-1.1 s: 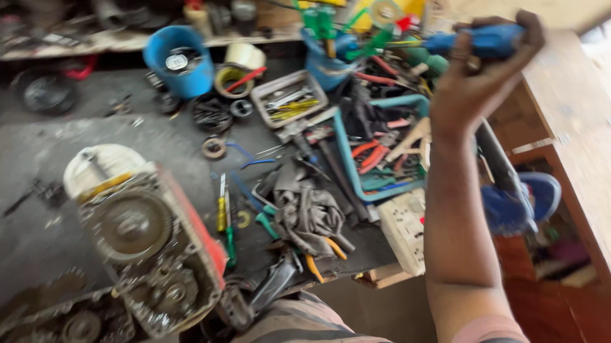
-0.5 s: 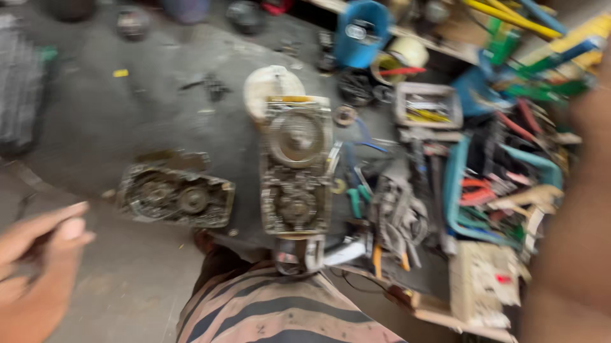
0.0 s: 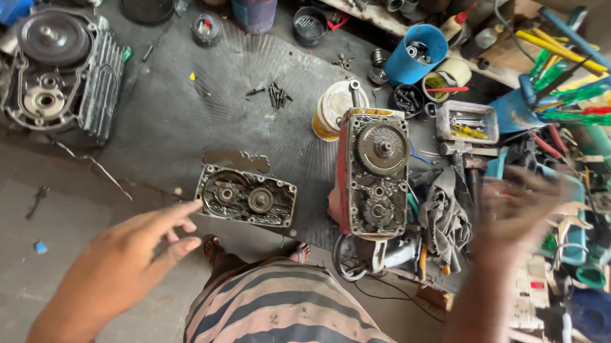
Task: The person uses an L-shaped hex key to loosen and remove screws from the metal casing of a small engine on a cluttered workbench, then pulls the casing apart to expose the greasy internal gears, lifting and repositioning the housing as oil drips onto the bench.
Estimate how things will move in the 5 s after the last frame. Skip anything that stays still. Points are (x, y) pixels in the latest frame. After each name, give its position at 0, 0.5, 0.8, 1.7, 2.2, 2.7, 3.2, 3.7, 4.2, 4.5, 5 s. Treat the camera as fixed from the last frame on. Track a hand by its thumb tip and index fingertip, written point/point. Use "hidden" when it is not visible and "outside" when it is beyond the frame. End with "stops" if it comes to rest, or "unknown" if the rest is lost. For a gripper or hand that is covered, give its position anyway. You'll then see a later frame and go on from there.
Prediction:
grey metal gearbox cover with small gear and red label: (246, 196) (246, 196) (248, 201) (287, 200) (428, 249) (394, 179) (382, 172) (379, 173) (374, 168) (374, 168) (361, 203)
left hand: (191, 249)/(191, 208) (188, 234)/(182, 168) (194, 221)/(208, 154) (227, 166)/(274, 157) (402, 170)/(425, 140) (320, 132)/(332, 121) (334, 137)/(350, 114) (344, 148)/(387, 119) (346, 144)/(385, 118) (346, 157)/(390, 127) (448, 187)/(459, 158)
right hand: (485, 182)/(562, 170) (254, 243)/(278, 195) (273, 235)/(289, 178) (392, 269)/(354, 213) (480, 314)/(404, 229) (358, 223)/(411, 183) (346, 210)/(389, 167) (343, 215)/(387, 164) (344, 212)/(396, 163) (335, 207)/(400, 164) (336, 202)/(406, 189)

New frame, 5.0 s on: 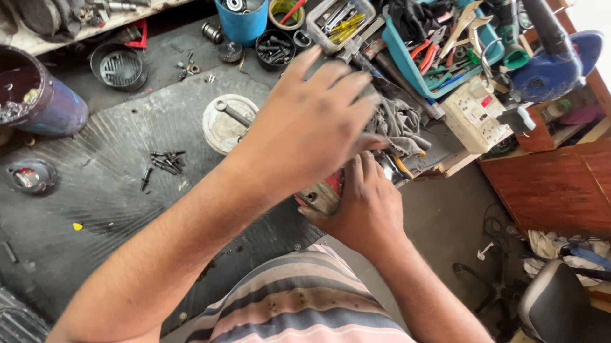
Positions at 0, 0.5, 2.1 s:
grey metal gearbox cover with small gear and red label: (323, 186) (321, 183) (312, 163)
left hand: (380, 144)/(366, 105) (424, 108)/(415, 52) unknown
right hand: (306, 212)/(346, 150) (306, 207)/(344, 149) (323, 210)/(363, 154)

